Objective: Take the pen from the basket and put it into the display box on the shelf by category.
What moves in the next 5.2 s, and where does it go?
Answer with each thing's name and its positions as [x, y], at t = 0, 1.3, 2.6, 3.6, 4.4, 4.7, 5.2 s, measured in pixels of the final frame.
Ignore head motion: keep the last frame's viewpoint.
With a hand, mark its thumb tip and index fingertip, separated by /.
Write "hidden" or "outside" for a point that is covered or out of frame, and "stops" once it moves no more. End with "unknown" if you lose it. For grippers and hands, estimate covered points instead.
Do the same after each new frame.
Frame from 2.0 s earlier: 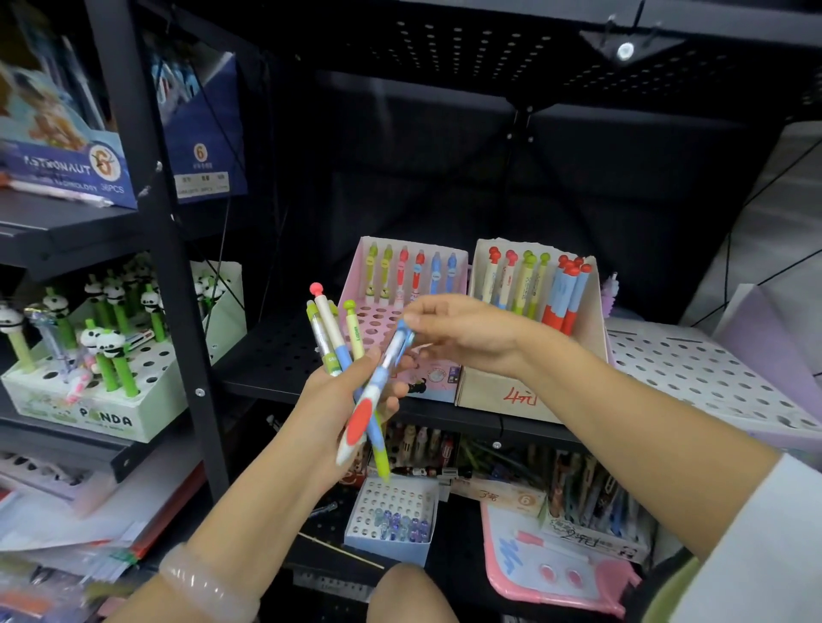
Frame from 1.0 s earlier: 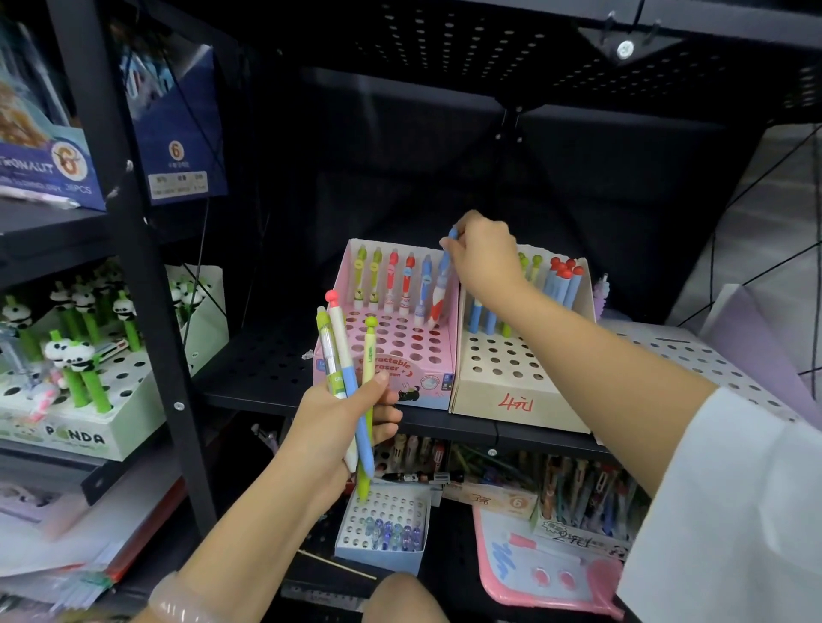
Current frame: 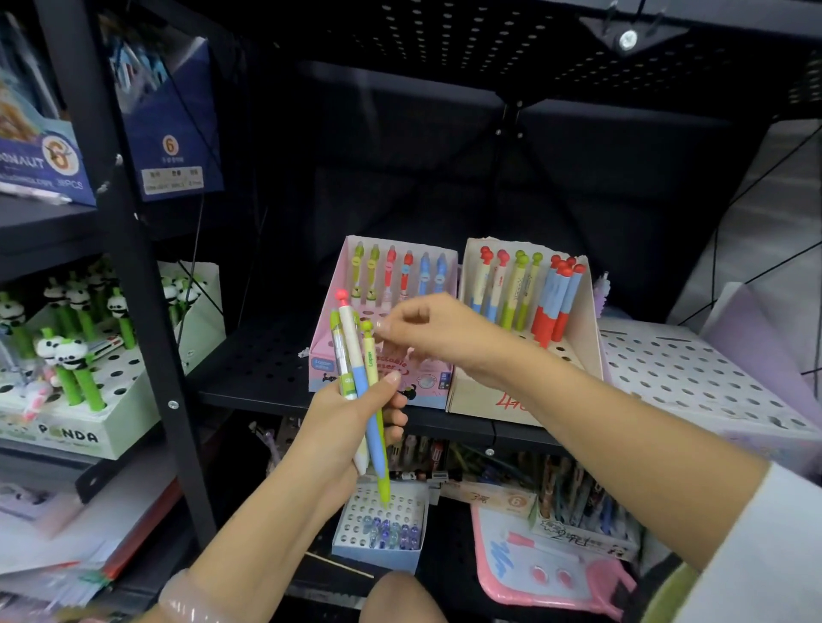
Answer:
green ball-top pen: [375, 411] [528, 297] stops
white and blue pen with pink ball top: [361, 382] [438, 379] [481, 285] stops
green and white retractable pen: hidden [422, 372] [413, 369] [362, 267] [355, 278] stops
green and white retractable pen: [347, 383] [429, 376] [401, 377] [273, 376] [298, 332] [374, 255] [366, 280]
left hand: [395, 373]/[396, 383] [453, 371]/[467, 379] [426, 361]/[439, 369] [286, 351]/[291, 363] [290, 336]/[321, 332] [286, 346]/[294, 320] [301, 361]/[306, 332]
right hand: [370, 320]/[374, 346] [548, 253]/[550, 240] [442, 286]/[450, 300] [363, 227]/[372, 226] [306, 274]/[302, 279] [381, 208]/[394, 211] [365, 280]/[377, 298]

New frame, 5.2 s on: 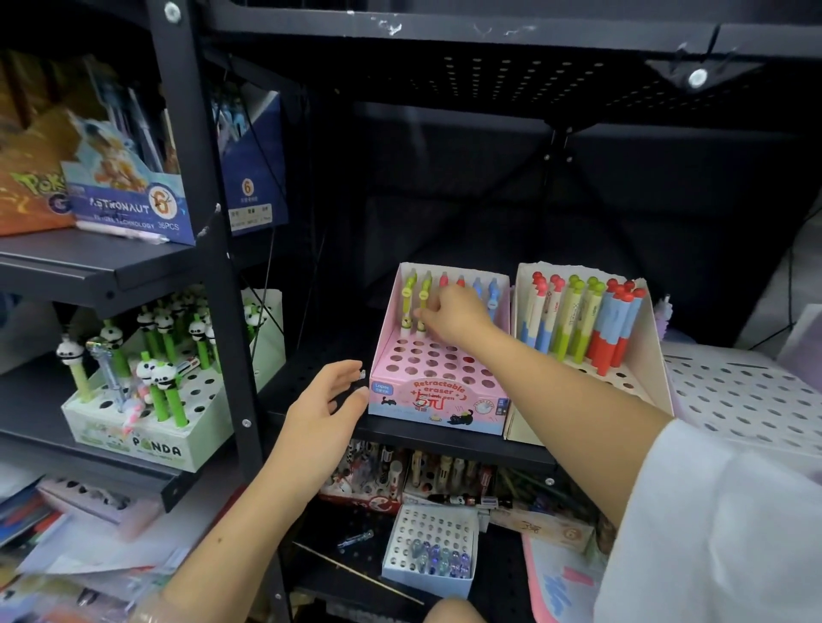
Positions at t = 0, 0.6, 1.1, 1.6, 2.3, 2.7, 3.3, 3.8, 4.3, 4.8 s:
green and white retractable pen: [423, 306] [468, 338] hidden hidden hidden hidden hidden hidden hidden hidden
blue, red and white retractable pen: hidden hidden hidden hidden outside outside outside outside [797, 610] [602, 489]
green and white retractable pen: hidden hidden hidden hidden outside outside outside outside outside [582, 547]
green ball-top pen: hidden hidden hidden hidden outside outside outside outside [677, 574] [524, 463]
white and blue pen with pink ball top: hidden hidden hidden hidden outside outside outside [729, 582] [656, 516] [495, 419]
light blue unicorn pen: hidden hidden hidden hidden outside outside outside outside [637, 569] [486, 478]
left hand: [366, 385]/[370, 357] [602, 501]/[623, 485] outside outside outside outside outside outside [705, 591]/[712, 567] [552, 482]/[559, 469]
right hand: [419, 305]/[432, 323] [637, 487]/[628, 497] outside outside outside outside outside [793, 620]/outside [710, 522]/[657, 503] [577, 396]/[542, 416]

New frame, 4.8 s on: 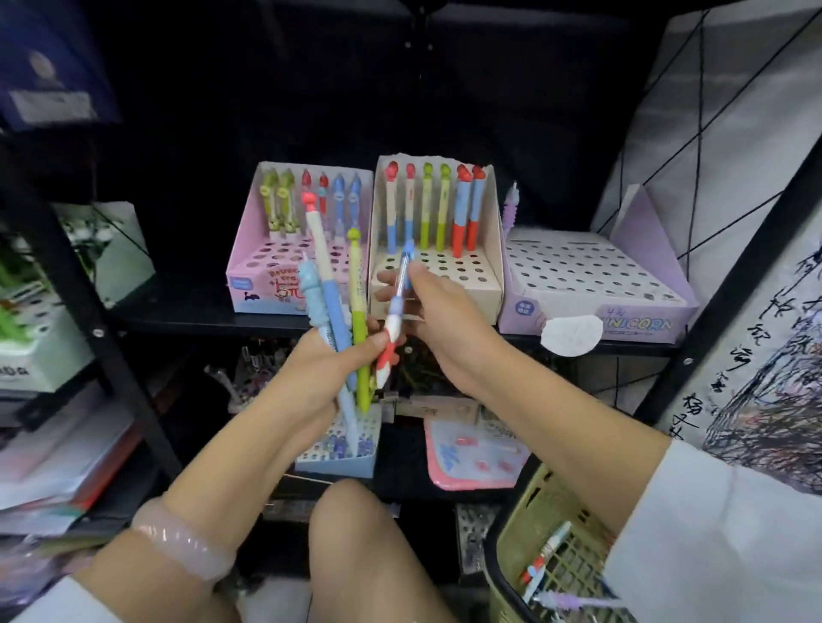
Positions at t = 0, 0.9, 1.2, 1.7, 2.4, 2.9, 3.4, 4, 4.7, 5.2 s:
blue, red and white retractable pen: [396, 315] [331, 174] [339, 193] [335, 210] stops
green and white retractable pen: [416, 385] [270, 306] [262, 270] [266, 270] [297, 260] [327, 205] [264, 210] [273, 187] [265, 183] hidden
green ball-top pen: [360, 321] [190, 233] [182, 225] [188, 234] [247, 228] [250, 222] [166, 220] [97, 242] [176, 227] [419, 171]
white and blue pen with pink ball top: [330, 285] [221, 245] [221, 240] [219, 243] [249, 248] [246, 224] [180, 228] [129, 250] [194, 242] [294, 232]
light blue unicorn pen: [325, 337] [226, 287] [224, 284] [221, 287] [261, 293] [248, 276] [192, 278] [144, 295] [201, 283] [279, 276]
left hand: [385, 334]/[389, 322] [271, 262]/[279, 268] [270, 264]/[280, 270] [271, 269]/[286, 284] [296, 250]/[316, 260] [296, 259]/[295, 259] [246, 254]/[248, 253] [188, 268]/[188, 278] [252, 261]/[261, 276] [319, 248]/[309, 284]
right hand: [407, 260]/[377, 280] [342, 120]/[347, 126] [336, 142]/[346, 143] [348, 190]/[343, 207] [317, 287]/[308, 289] [348, 174]/[360, 186] [283, 167]/[267, 178] [270, 144]/[279, 151] [237, 223]/[242, 244] [438, 155]/[449, 162]

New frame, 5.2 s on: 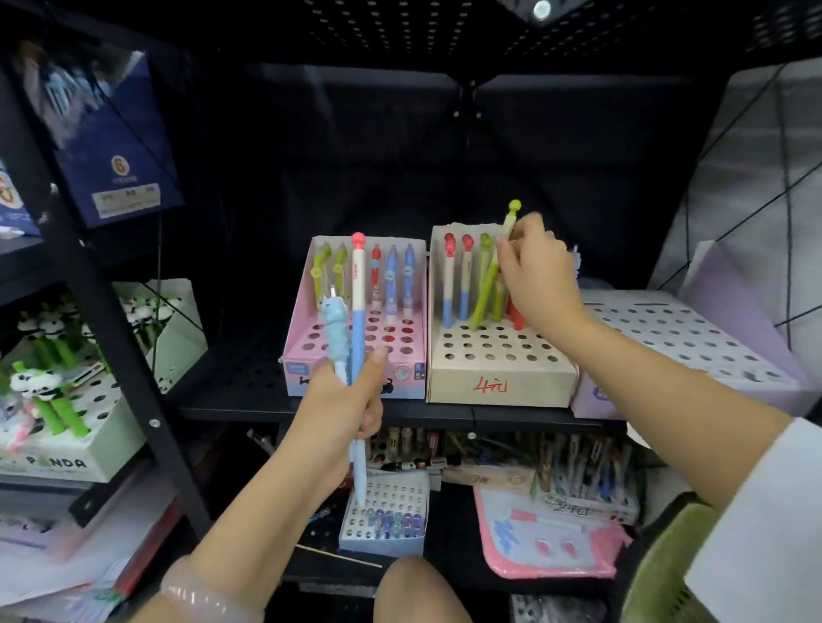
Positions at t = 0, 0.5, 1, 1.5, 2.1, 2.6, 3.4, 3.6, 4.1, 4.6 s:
green ball-top pen: [495, 265] [491, 283] [501, 296] [501, 296] [501, 296] [501, 296] hidden hidden hidden hidden
white and blue pen with pink ball top: [358, 328] [392, 337] [476, 257] [470, 269] [472, 277] stops
light blue unicorn pen: hidden hidden hidden [372, 421] [384, 410] [389, 362] [606, 262] [595, 274] hidden hidden
light blue unicorn pen: [342, 372] [353, 372] [366, 369] [362, 374] [367, 375] [369, 371] [507, 328] [510, 328] [514, 326] [568, 265]
left hand: [385, 344]/[370, 377] [393, 354]/[379, 378] [389, 339]/[400, 362] [390, 354]/[398, 367] [386, 348]/[398, 335] [392, 351]/[402, 349] [506, 316]/[518, 305] [506, 318]/[515, 304] [510, 321]/[525, 321] [543, 322]/[548, 301]
right hand: [499, 230]/[509, 235] [480, 280]/[502, 302] [487, 223]/[483, 235] [468, 242]/[477, 245] [373, 337]/[381, 359] [406, 299]/[398, 302] [625, 225]/[627, 219] [610, 248]/[613, 237] [577, 242]/[563, 253] [588, 226]/[576, 228]

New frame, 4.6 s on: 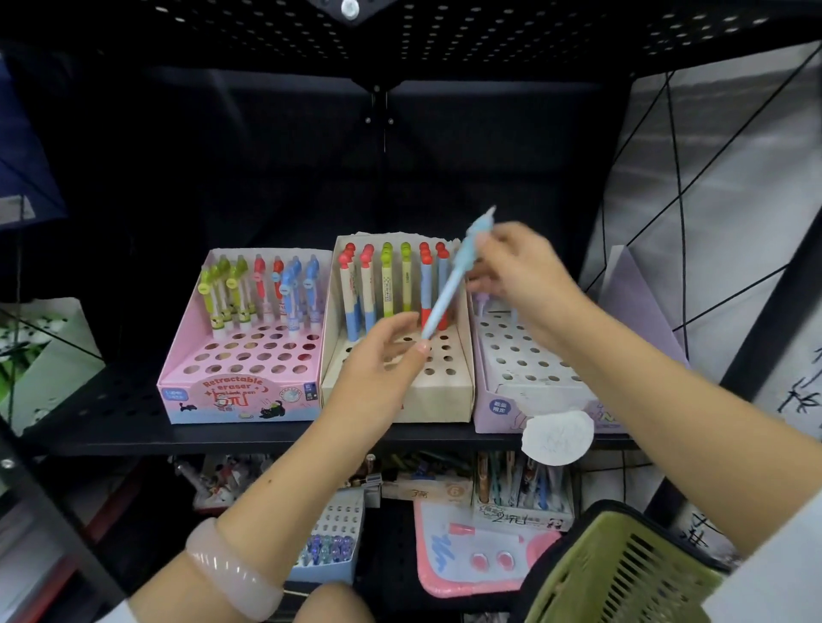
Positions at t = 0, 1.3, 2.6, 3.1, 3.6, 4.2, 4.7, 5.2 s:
light blue unicorn pen: [456, 275] [534, 287] stops
green ball-top pen: hidden hidden hidden hidden outside [655, 575] [638, 515] [509, 456]
red and blue ball-top pen: hidden hidden hidden hidden outside [631, 571] [617, 514] [494, 487]
bunch of pastel unicorn pens: hidden hidden hidden hidden outside outside [548, 571] [430, 514]
left hand: [425, 336]/[429, 314] [433, 366]/[443, 337] outside/[557, 610] outside [539, 618]/[566, 618] outside/[619, 604] [568, 608]/[574, 621] [458, 512]/[466, 497]
right hand: [475, 234]/[465, 237] [535, 289]/[543, 288] outside outside outside/[628, 618] [590, 595]/[580, 583] [569, 523]/[551, 498] [460, 495]/[438, 482]

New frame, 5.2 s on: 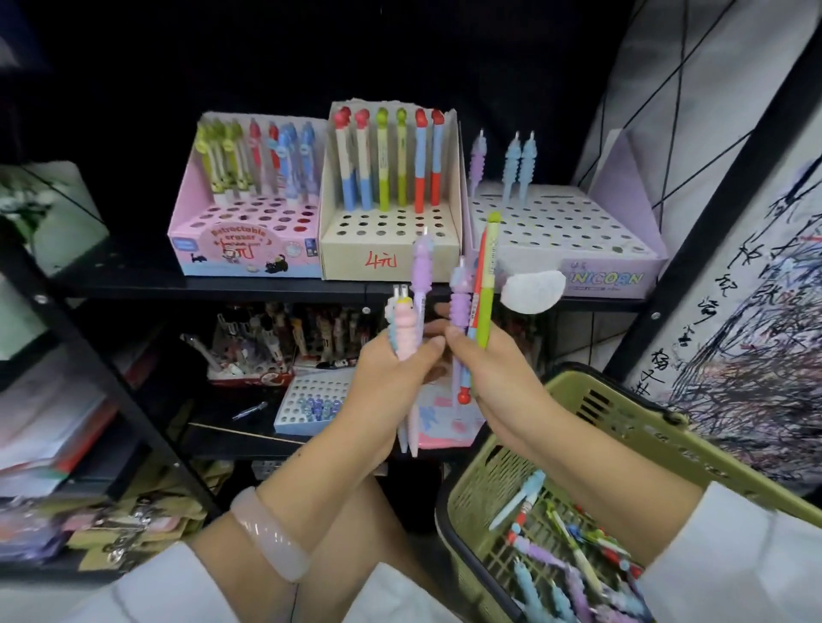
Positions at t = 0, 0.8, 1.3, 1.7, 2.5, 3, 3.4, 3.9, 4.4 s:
green ball-top pen: [487, 285] [347, 215] [420, 133] [427, 123] [403, 143] [393, 154] stops
red and blue ball-top pen: [473, 321] [347, 292] [309, 240] [302, 234] [303, 235] [298, 236] [353, 239] [448, 137] [440, 158]
bunch of pastel unicorn pens: [417, 340] [310, 288] [269, 245] [261, 241] [263, 242] [258, 240] [300, 243] [306, 244] [298, 244]
left hand: [441, 338]/[448, 326] [336, 292]/[337, 274] [299, 252]/[303, 247] [291, 250]/[291, 243] [294, 251]/[291, 243] [290, 250]/[288, 241] [325, 246]/[326, 237] [331, 254]/[333, 240] [324, 254]/[326, 242]
right hand: [443, 327]/[425, 319] [327, 242]/[305, 256] [408, 149]/[393, 146] [416, 124]/[415, 136] [396, 142]/[410, 161] [378, 166]/[398, 182] [366, 213]/[353, 207] [434, 151]/[448, 162] [425, 149]/[447, 137]

